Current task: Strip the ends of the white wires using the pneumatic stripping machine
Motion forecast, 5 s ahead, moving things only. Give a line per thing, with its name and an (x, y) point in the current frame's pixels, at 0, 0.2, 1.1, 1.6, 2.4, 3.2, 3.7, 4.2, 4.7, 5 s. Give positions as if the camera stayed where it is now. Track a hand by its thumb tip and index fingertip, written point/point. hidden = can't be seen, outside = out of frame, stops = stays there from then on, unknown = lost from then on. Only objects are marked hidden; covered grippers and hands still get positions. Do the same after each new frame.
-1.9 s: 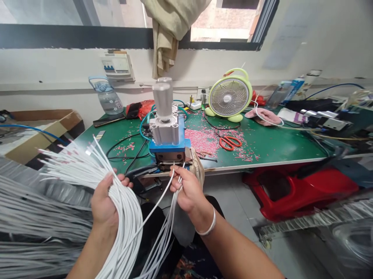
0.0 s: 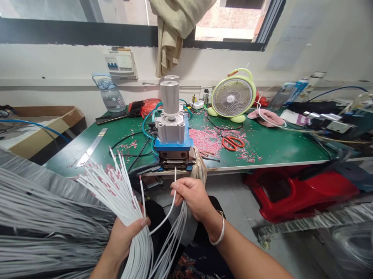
large bundle of white wires: (133, 219) (133, 218) (123, 204) (138, 205) (127, 201) (131, 220) (125, 216) (136, 216) (124, 198) (127, 203)
small bunch of white wires: (180, 220) (182, 216) (177, 210) (169, 228) (173, 217) (174, 220) (176, 212) (179, 215) (171, 204) (173, 205)
left hand: (147, 218)/(142, 211) (149, 217)/(143, 210) (133, 198)/(128, 188) (155, 207)/(150, 198) (137, 197)/(132, 186) (145, 219)/(142, 212) (137, 213)/(134, 203) (153, 216)/(149, 211) (133, 191)/(128, 183) (139, 196)/(134, 187)
right hand: (174, 183)/(172, 192) (181, 179)/(179, 183) (173, 167)/(171, 178) (161, 188)/(160, 196) (173, 178)/(167, 187) (170, 178)/(169, 187) (175, 175)/(173, 182) (170, 191)/(170, 194) (177, 165)/(176, 174) (176, 172)/(177, 180)

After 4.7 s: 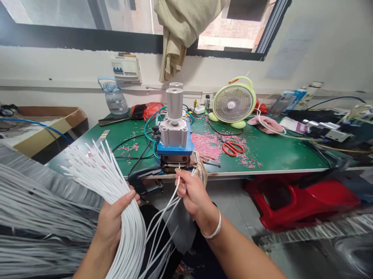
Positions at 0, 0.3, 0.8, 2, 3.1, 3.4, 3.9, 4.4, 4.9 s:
large bundle of white wires: (124, 200) (127, 206) (143, 216) (133, 211) (133, 215) (127, 207) (125, 206) (143, 219) (123, 220)
small bunch of white wires: (171, 208) (173, 209) (171, 223) (172, 216) (171, 217) (172, 207) (172, 207) (175, 224) (175, 214)
left hand: (133, 193)/(128, 185) (139, 198)/(135, 190) (159, 216)/(154, 207) (147, 209)/(142, 200) (145, 212)/(140, 204) (139, 201)/(133, 191) (136, 199)/(131, 190) (159, 221)/(153, 213) (134, 214)/(127, 209)
right hand: (178, 168)/(177, 177) (177, 175)/(177, 183) (166, 184)/(163, 191) (172, 175)/(166, 183) (172, 180)/(169, 188) (176, 169)/(171, 172) (178, 172)/(173, 177) (169, 187)/(165, 185) (177, 172)/(177, 179)

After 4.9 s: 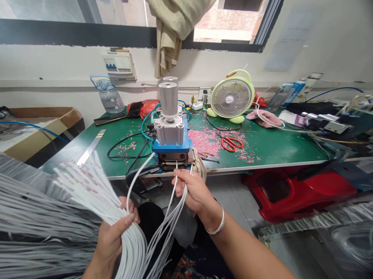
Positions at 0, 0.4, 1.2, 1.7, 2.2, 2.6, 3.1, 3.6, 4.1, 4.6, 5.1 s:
large bundle of white wires: (121, 221) (121, 228) (133, 232) (126, 225) (132, 221) (136, 206) (129, 216) (133, 217) (128, 218) (132, 208) (131, 189)
small bunch of white wires: (174, 212) (175, 215) (175, 223) (177, 215) (178, 223) (166, 241) (164, 257) outside (154, 252) (168, 215) (166, 201)
left hand: (133, 215)/(126, 210) (132, 222)/(128, 217) (151, 231)/(143, 225) (141, 222)/(134, 214) (147, 219)/(140, 210) (150, 203)/(147, 198) (139, 206)/(134, 204) (143, 211)/(139, 208) (138, 211)/(134, 208) (139, 197)/(135, 194) (137, 177)/(133, 173)
right hand: (175, 170)/(175, 177) (174, 177)/(172, 184) (169, 178)/(165, 184) (175, 170)/(175, 178) (171, 187)/(173, 193) (156, 209)/(156, 222) (169, 234)/(172, 223) (151, 260)/(158, 256) (156, 221)/(154, 229) (180, 176)/(176, 181) (178, 168)/(175, 172)

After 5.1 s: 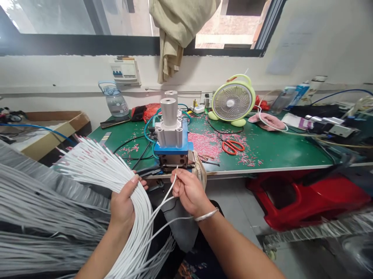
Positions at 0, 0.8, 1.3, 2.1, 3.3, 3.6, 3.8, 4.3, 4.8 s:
large bundle of white wires: (133, 188) (144, 198) (138, 193) (137, 193) (131, 215) (136, 217) (138, 218) (128, 205) (126, 198)
small bunch of white wires: (165, 201) (163, 219) (165, 215) (174, 216) (172, 211) (173, 213) (173, 217) (171, 217) (170, 207)
left hand: (138, 178)/(135, 173) (158, 194)/(154, 191) (148, 181)/(145, 179) (148, 185)/(143, 183) (142, 209)/(138, 202) (152, 213)/(144, 208) (156, 213)/(148, 211) (139, 193)/(132, 189) (136, 185)/(131, 181)
right hand: (178, 169)/(174, 173) (161, 195)/(156, 196) (165, 186)/(163, 191) (176, 187)/(175, 193) (172, 172)/(170, 177) (172, 184)/(171, 194) (165, 195)/(161, 195) (168, 178)/(167, 183) (175, 170)/(175, 173)

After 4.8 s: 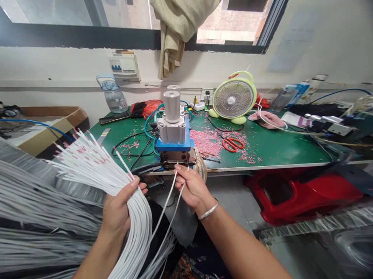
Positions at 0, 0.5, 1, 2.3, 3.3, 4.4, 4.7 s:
large bundle of white wires: (128, 194) (143, 200) (138, 198) (142, 197) (136, 190) (134, 216) (133, 208)
small bunch of white wires: (172, 203) (174, 207) (176, 204) (176, 215) (176, 205) stops
left hand: (138, 181)/(133, 177) (162, 194)/(156, 188) (152, 188)/(145, 184) (159, 193)/(151, 191) (149, 183)/(143, 178) (147, 211)/(140, 207) (145, 202)/(139, 197)
right hand: (177, 167)/(177, 170) (172, 180)/(169, 179) (175, 169)/(175, 175) (177, 181)/(173, 191) (177, 167)/(176, 175) (177, 168)/(173, 174) (180, 165)/(175, 170)

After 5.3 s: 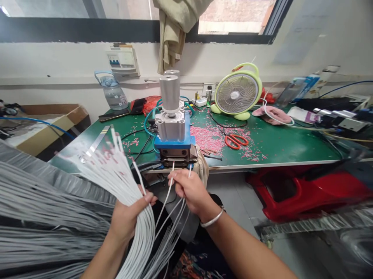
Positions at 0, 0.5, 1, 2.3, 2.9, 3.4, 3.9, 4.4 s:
large bundle of white wires: (136, 201) (131, 194) (145, 207) (140, 217) (138, 212) (136, 201) (135, 205) (140, 206)
small bunch of white wires: (176, 211) (179, 206) (177, 212) (177, 210) (180, 213) (179, 206) (181, 212) (175, 223)
left hand: (150, 195)/(145, 191) (142, 187)/(137, 182) (161, 201)/(157, 199) (157, 211)/(152, 205) (152, 205)/(147, 202) (150, 194)/(144, 191) (148, 198)/(142, 192) (153, 197)/(146, 194)
right hand: (172, 173)/(168, 180) (180, 169)/(176, 176) (171, 174)/(170, 183) (176, 169)/(170, 176) (175, 180)/(173, 186) (177, 165)/(172, 170) (184, 179)/(183, 188) (174, 183)/(167, 189)

